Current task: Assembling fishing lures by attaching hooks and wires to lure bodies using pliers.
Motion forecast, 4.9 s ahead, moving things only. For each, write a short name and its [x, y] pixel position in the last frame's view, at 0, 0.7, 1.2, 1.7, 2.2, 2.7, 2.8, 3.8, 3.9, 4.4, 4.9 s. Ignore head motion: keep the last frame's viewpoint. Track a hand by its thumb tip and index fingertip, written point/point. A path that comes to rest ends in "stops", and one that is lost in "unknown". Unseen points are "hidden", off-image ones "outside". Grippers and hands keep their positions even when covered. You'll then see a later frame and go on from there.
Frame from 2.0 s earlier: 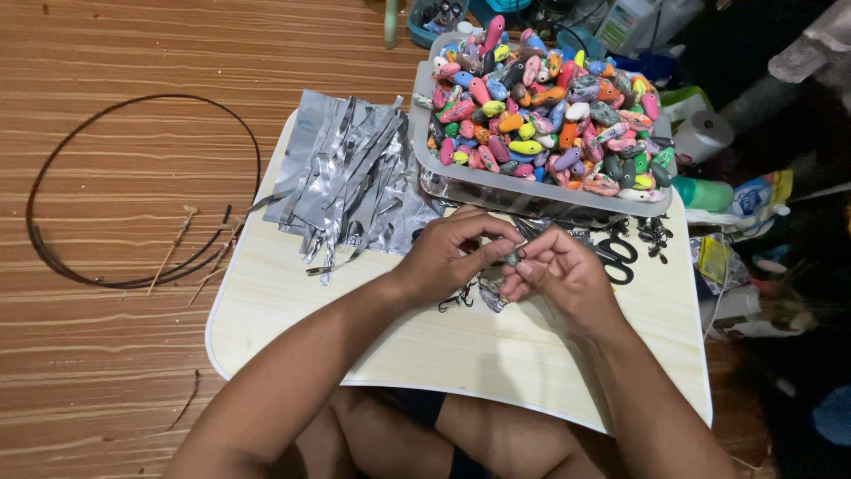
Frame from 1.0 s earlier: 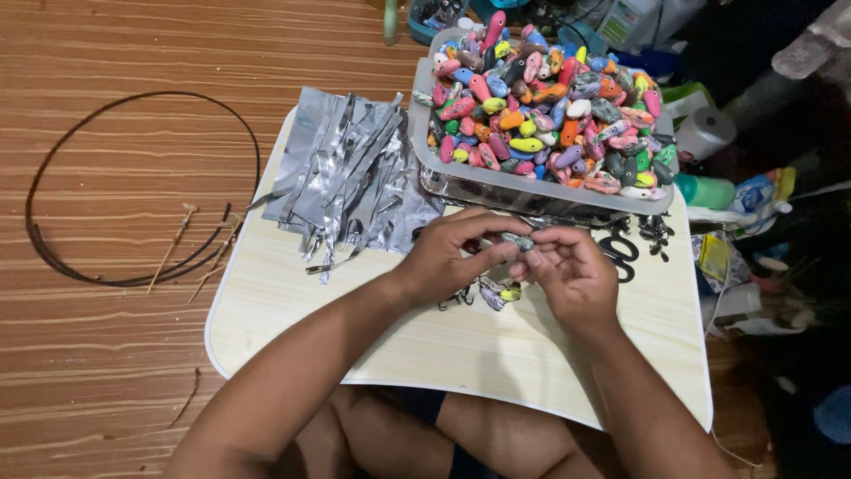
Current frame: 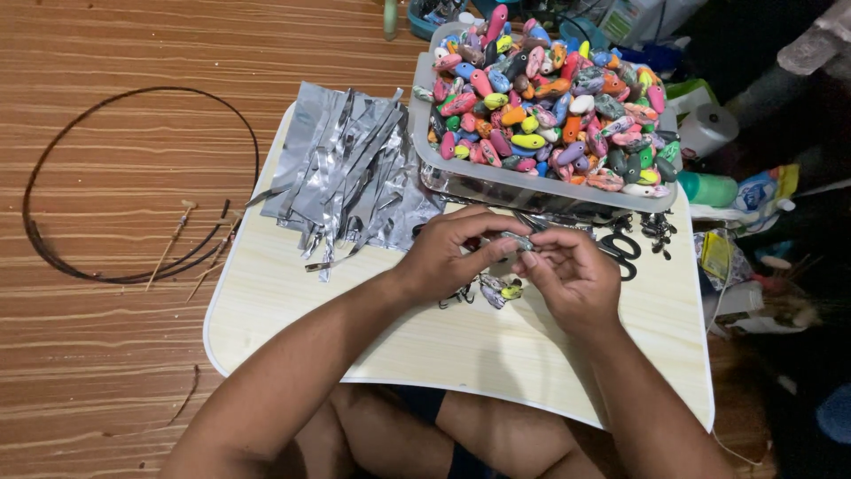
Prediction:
gray-green marbled lure body: [517, 241] [521, 239] [520, 243] [513, 238] [512, 234] [503, 232] [502, 230] [500, 239] [500, 240] [495, 247] [492, 248]
red-handled needle-nose pliers: [539, 225] [539, 225] [539, 225] [539, 225] [550, 250] [553, 253] [554, 252] [560, 252] [554, 264] [547, 265] [544, 265]
left hand: [512, 246]/[521, 230] [509, 240]/[518, 218] [508, 243]/[519, 222] [495, 228]/[516, 219] [492, 222]/[517, 213] [510, 257]/[513, 208] [509, 256]/[512, 208] [505, 259]/[513, 229] [503, 257]/[513, 228] [500, 256]/[503, 235] [500, 257]/[498, 240]
right hand: [530, 260]/[537, 236] [525, 265]/[544, 249] [520, 266]/[541, 252] [518, 267]/[537, 247] [565, 274]/[567, 254] [559, 289]/[575, 255] [561, 288]/[576, 256] [570, 272]/[556, 251] [572, 279]/[557, 254] [568, 280]/[560, 266] [567, 283]/[557, 263]

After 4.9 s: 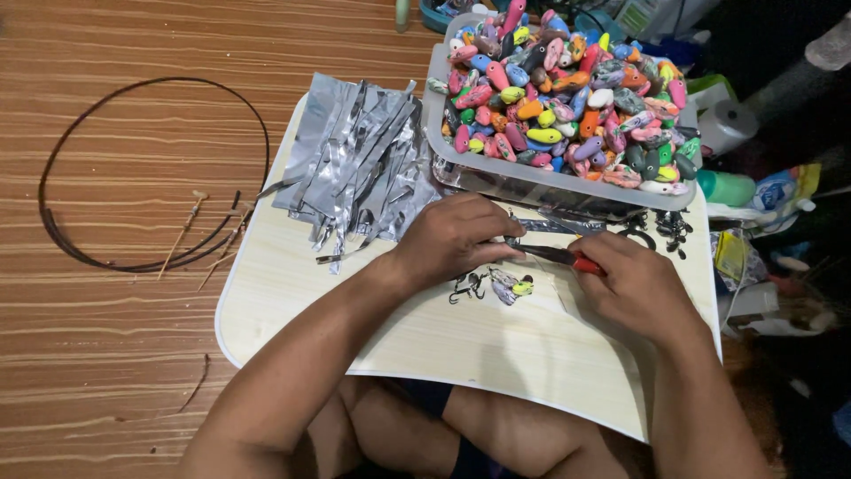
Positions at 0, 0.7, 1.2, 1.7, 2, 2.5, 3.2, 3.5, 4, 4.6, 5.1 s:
gray-green marbled lure body: [511, 241] [511, 238] [517, 241] [520, 241] [513, 237] [508, 222] [516, 205] [519, 215] [526, 225] [528, 234] [534, 228]
red-handled needle-nose pliers: [568, 258] [568, 257] [570, 260] [575, 257] [570, 252] [566, 242] [559, 229] [557, 231] [577, 227] [624, 218] [624, 218]
left hand: [519, 250]/[517, 233] [522, 251]/[519, 230] [523, 252]/[522, 235] [524, 251]/[524, 233] [519, 246]/[514, 229] [514, 232]/[509, 216] [512, 215]/[524, 191] [515, 228]/[523, 204] [526, 233]/[534, 214] [529, 238]/[541, 222] [532, 241]/[544, 209]
right hand: [584, 278]/[574, 258] [581, 272]/[572, 256] [576, 279]/[575, 266] [574, 271]/[578, 262] [561, 249]/[576, 253] [557, 249]/[569, 241] [559, 260]/[559, 227] [555, 254]/[560, 227] [543, 243]/[546, 215] [539, 249]/[542, 230] [537, 251]/[548, 228]

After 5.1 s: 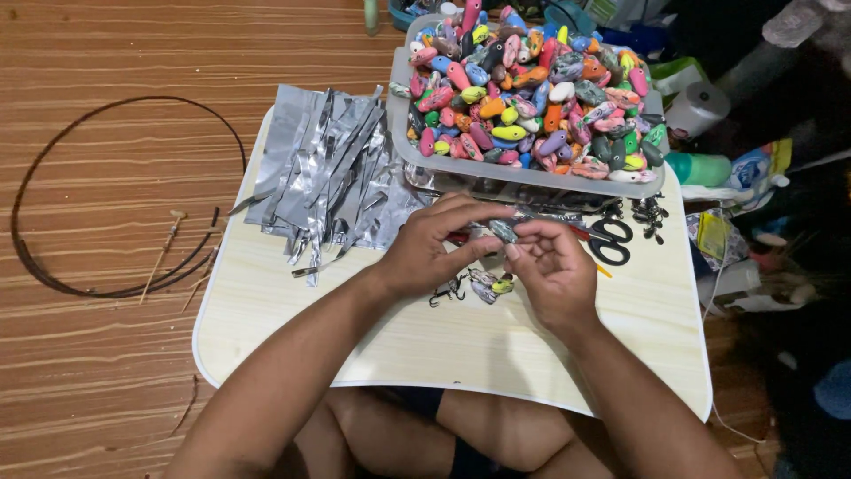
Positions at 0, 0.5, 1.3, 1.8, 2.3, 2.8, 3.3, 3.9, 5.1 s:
gray-green marbled lure body: [503, 232] [506, 234] [510, 242] [511, 238] [509, 238] [507, 238] [505, 238] [491, 221] [485, 214]
left hand: [498, 245]/[508, 213] [493, 237]/[503, 216] [503, 252]/[502, 230] [499, 245]/[496, 227] [500, 244]/[496, 228] [500, 245]/[496, 228] [497, 242]/[498, 222] [479, 221]/[498, 205] [492, 242]/[489, 184]
right hand: [510, 253]/[520, 229] [507, 258]/[523, 240] [502, 259]/[514, 222] [513, 255]/[529, 236] [512, 254]/[523, 231] [500, 261]/[512, 232] [501, 257]/[513, 230] [508, 257]/[524, 243] [553, 223]/[566, 216]

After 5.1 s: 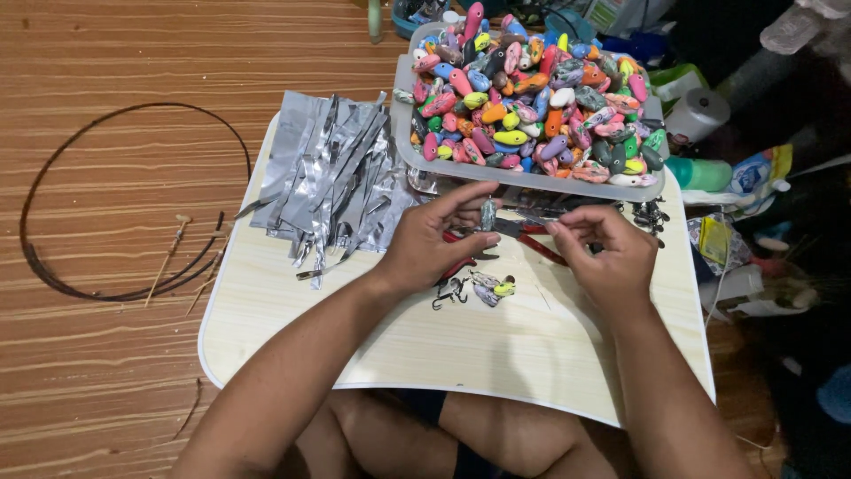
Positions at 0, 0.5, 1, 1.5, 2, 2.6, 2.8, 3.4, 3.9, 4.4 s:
gray-green marbled lure body: [488, 216] [490, 215] [486, 221] [489, 229] [491, 245] stops
red-handled needle-nose pliers: [524, 232] [524, 232] [526, 237] [573, 231] [542, 253] [539, 251] [539, 249] [546, 252] [547, 249] [542, 238]
left hand: [495, 243]/[492, 186] [497, 242]/[487, 178] [491, 246]/[496, 200] [492, 248]/[499, 211] [496, 263]/[503, 232] [495, 262]/[499, 237] [495, 262]/[497, 237] [495, 254]/[498, 239] stops
right hand: [555, 225]/[568, 218] [546, 255]/[553, 232] [538, 272]/[551, 233] [571, 242]/[573, 248] [582, 277]/[568, 245] [580, 279]/[564, 249] [579, 276]/[569, 247] [577, 263]/[577, 254] [561, 255]/[573, 243] [564, 258]/[566, 246]

